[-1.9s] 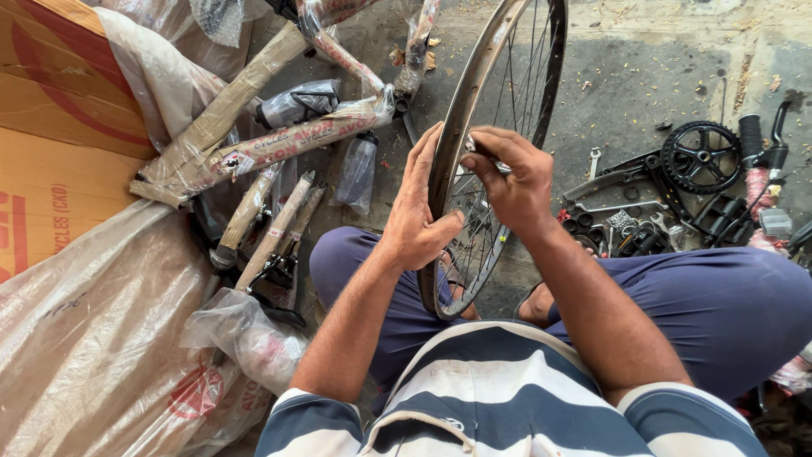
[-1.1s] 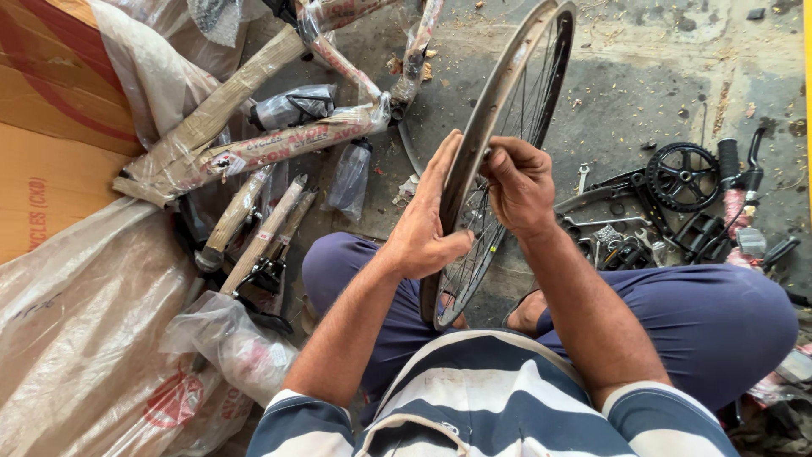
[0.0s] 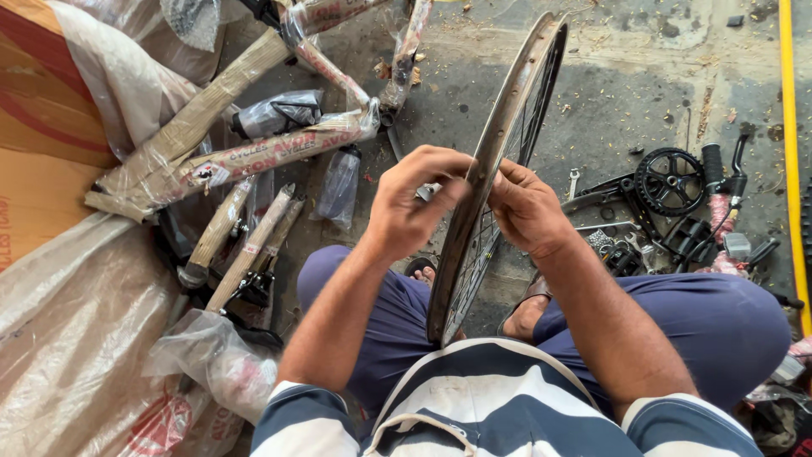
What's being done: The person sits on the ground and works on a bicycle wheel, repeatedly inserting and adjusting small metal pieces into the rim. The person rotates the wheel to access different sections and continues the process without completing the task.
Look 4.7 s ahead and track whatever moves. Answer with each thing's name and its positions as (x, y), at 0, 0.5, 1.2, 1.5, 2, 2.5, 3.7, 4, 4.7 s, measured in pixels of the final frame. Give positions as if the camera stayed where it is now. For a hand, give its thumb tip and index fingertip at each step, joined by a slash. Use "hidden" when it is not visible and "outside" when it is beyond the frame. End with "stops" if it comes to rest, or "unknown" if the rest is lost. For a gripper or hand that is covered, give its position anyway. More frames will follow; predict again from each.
spoked metal bicycle wheel: (497, 179) (500, 182) (506, 188) (508, 193) (503, 197) (504, 183) stops
small round silver spoke wrench: (496, 184) (501, 174) (543, 139) (551, 146) (532, 108) (509, 102) (535, 121) (479, 202) (488, 205)
left hand: (465, 189)/(469, 163) (490, 179)/(486, 166) (490, 176)/(496, 162) (499, 179)/(488, 170) (484, 185)/(509, 174) (465, 172)/(471, 141) (486, 254)/(486, 205) (472, 244)/(464, 170) (496, 245)/(469, 190)
right hand: (495, 174)/(475, 167) (502, 183)/(498, 173) (545, 141)/(547, 141) (555, 151)/(556, 149) (535, 116)/(529, 111) (507, 101)/(499, 97) (537, 121)/(537, 116) (478, 212)/(484, 184) (500, 206)/(481, 191)

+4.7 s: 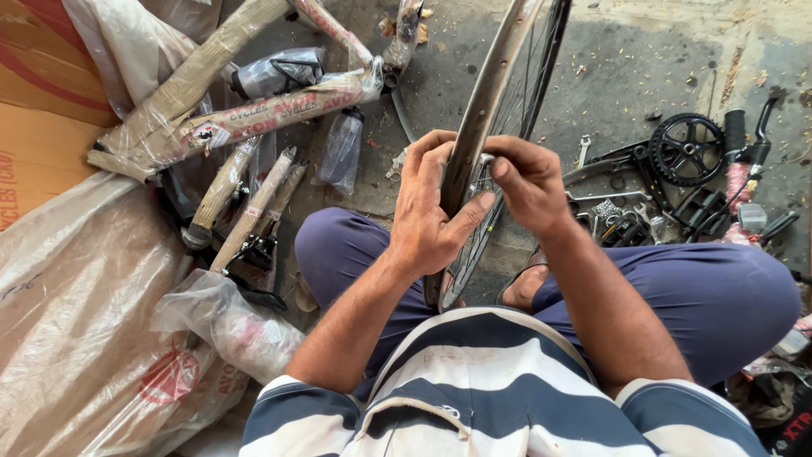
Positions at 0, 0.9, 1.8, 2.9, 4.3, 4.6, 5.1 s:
small round silver spoke wrench: (486, 163) hidden (486, 168) (477, 40) hidden hidden hidden
left hand: (491, 201)/(465, 144) (487, 196)/(485, 154) (461, 166)/(468, 144) (412, 128)/(413, 124) (474, 210)/(465, 116) (479, 206)/(467, 150) (495, 178)/(478, 148)
right hand: (498, 163)/(479, 149) (477, 164)/(457, 167) (473, 189)/(482, 145) (460, 56)/(472, 32) (505, 141)/(487, 133) (497, 143)/(475, 140) (485, 166)/(478, 159)

